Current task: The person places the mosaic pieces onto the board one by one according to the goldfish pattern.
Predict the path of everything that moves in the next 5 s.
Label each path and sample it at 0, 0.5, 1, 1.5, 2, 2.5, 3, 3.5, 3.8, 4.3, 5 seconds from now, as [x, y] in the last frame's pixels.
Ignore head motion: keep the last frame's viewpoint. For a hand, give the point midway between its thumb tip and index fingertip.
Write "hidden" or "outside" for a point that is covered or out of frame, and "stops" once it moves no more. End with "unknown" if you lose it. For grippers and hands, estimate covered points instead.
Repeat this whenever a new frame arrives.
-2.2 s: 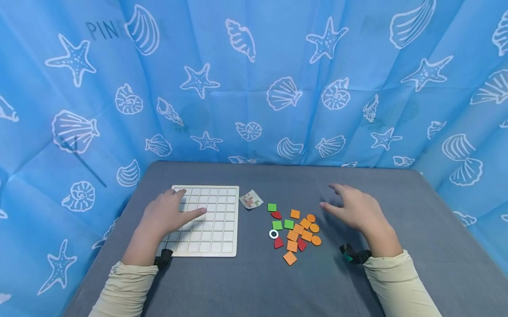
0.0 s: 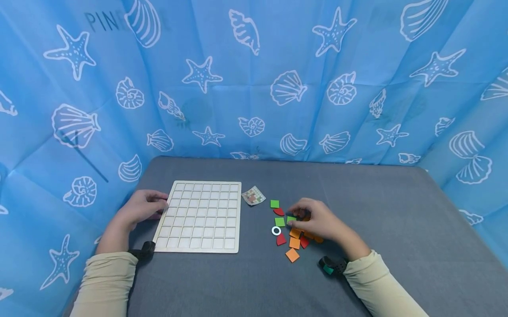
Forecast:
green square tile: [291, 220] [291, 221] [291, 221] [291, 220] [289, 215] [260, 207] [236, 201] [232, 202] stops
right hand: [293, 220] [294, 221] [293, 222] [294, 223] [291, 217] [262, 209] [238, 201] [234, 203] [234, 203] [237, 198] [276, 181]

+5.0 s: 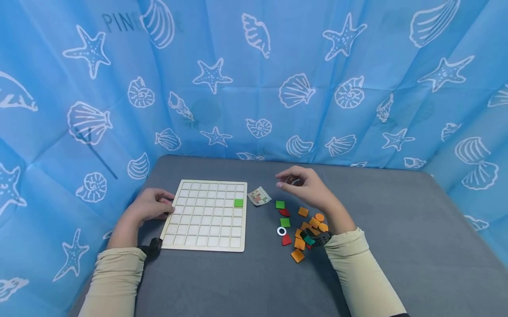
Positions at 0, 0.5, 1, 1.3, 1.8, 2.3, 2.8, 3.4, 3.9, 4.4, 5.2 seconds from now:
green square tile: [280, 204] [280, 204] [279, 203] [280, 204] [280, 204] [279, 204] [278, 204] [276, 197] [242, 194] [230, 200] [229, 201]
right hand: [283, 182] [287, 195] [283, 201] [282, 204] [281, 206] [281, 206] [280, 204] [277, 197] [243, 196] [231, 202] [229, 203]

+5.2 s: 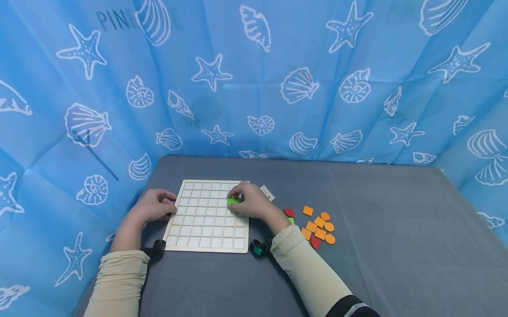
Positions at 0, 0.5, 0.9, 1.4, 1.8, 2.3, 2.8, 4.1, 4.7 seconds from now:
right hand: [232, 203] [232, 202] [239, 191] [269, 194] [286, 213] [291, 219] [293, 222] [291, 220] [289, 218]

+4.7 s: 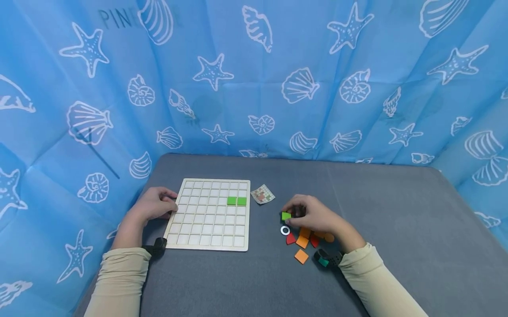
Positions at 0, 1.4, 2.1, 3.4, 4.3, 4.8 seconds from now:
green square tile: [286, 216] [236, 191] stops
right hand: [289, 217] [239, 191] [235, 192] [232, 194] [267, 192] [309, 204]

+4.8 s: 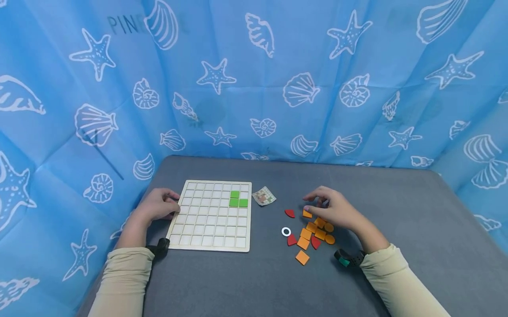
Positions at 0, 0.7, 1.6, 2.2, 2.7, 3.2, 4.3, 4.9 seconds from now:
right hand: [310, 206] [325, 219] [318, 227] [316, 230] [315, 230] [314, 231] [312, 229] [311, 228]

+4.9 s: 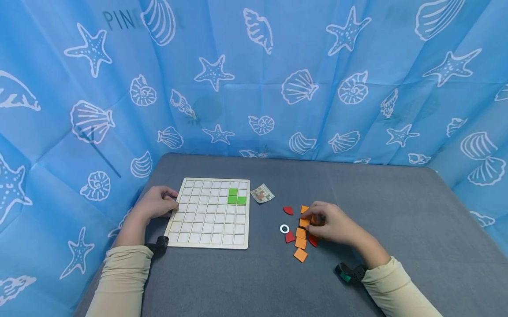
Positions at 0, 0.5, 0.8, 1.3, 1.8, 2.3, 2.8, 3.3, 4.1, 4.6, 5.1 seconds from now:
orange square tile: [304, 223] [300, 219] [291, 216] [264, 210] [230, 205] [220, 205] stops
right hand: [309, 225] [305, 222] [296, 218] [268, 211] [233, 206] [223, 208] [225, 209] [226, 210] [246, 196] [305, 203] [309, 211]

